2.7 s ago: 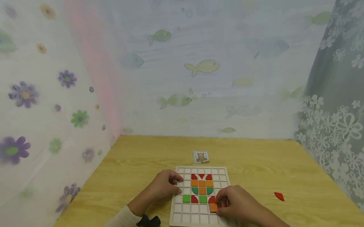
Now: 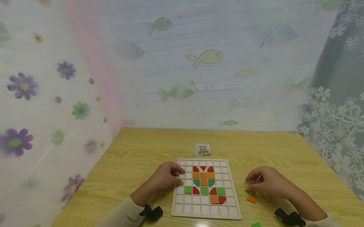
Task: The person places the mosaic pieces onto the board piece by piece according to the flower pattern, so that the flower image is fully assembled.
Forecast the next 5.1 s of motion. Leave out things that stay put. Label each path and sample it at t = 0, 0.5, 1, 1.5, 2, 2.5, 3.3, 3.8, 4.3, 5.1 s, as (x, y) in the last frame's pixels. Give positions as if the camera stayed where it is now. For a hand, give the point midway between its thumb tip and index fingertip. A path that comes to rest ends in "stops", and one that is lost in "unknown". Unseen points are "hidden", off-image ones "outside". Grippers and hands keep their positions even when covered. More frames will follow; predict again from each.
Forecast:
green square tile: (251, 192) (250, 191) (250, 190) (247, 188) (236, 188) (223, 205) (221, 201) (212, 191) (209, 193) (207, 191)
right hand: (243, 185) (246, 185) (247, 190) (244, 188) (233, 189) (220, 205) (217, 204) (209, 192) (205, 194) (204, 193)

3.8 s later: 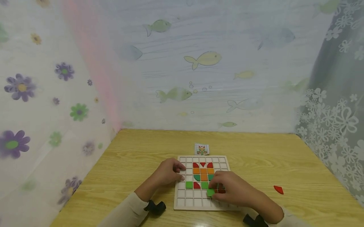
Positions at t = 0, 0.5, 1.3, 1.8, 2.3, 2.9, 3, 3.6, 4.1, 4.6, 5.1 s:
right hand: (208, 194) (203, 195) (202, 194) (202, 195) (205, 192) (232, 178) (237, 176) (256, 172) (258, 184) (248, 197) (244, 197)

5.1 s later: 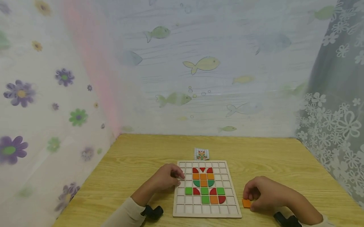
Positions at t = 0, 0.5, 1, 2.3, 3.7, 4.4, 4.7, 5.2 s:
orange square tile: (246, 203) (244, 199) (229, 196) (201, 197) (197, 199) stops
right hand: (245, 203) (242, 199) (227, 196) (200, 198) (195, 200) (212, 193) (225, 189) (252, 188)

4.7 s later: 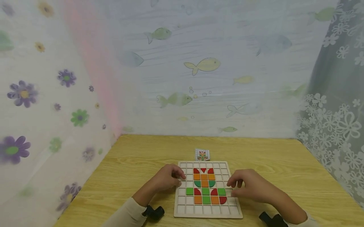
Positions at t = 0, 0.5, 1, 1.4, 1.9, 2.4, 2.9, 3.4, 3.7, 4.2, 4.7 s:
red quarter-circle tile: (281, 196) (281, 196) (281, 196) (280, 196) (280, 195) (278, 191) (263, 185) (251, 182) (242, 182) (229, 184) (215, 188)
right hand: (226, 189) (253, 188) (272, 188) (278, 193) (278, 194) (274, 190) (259, 183) (247, 182) (238, 181) (226, 182) (212, 185)

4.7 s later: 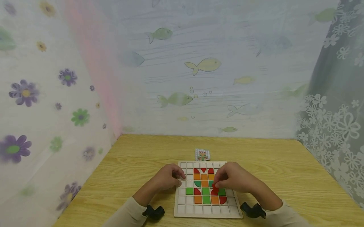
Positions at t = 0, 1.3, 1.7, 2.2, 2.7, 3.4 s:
red quarter-circle tile: (216, 188) (192, 198) stops
right hand: (213, 185) (190, 194) (188, 196) (188, 196) (191, 194) (221, 202)

